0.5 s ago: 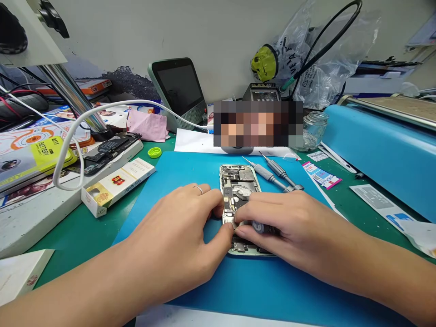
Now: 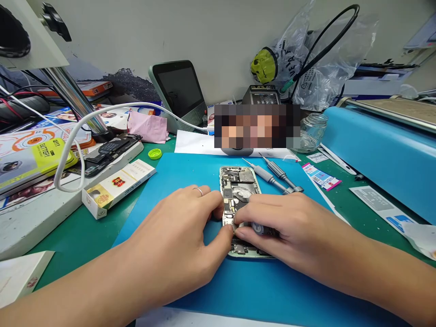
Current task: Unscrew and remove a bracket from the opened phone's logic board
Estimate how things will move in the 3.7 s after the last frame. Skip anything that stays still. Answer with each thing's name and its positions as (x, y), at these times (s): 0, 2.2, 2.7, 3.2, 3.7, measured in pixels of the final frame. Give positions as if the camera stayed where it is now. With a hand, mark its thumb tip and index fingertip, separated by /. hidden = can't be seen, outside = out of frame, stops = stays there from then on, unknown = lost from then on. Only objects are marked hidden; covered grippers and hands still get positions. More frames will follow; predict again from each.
gray precision screwdriver: (259, 228) hidden (315, 175) (194, 184) (277, 174)
left hand: (227, 220)/(217, 227) (273, 276)/(248, 291) unknown

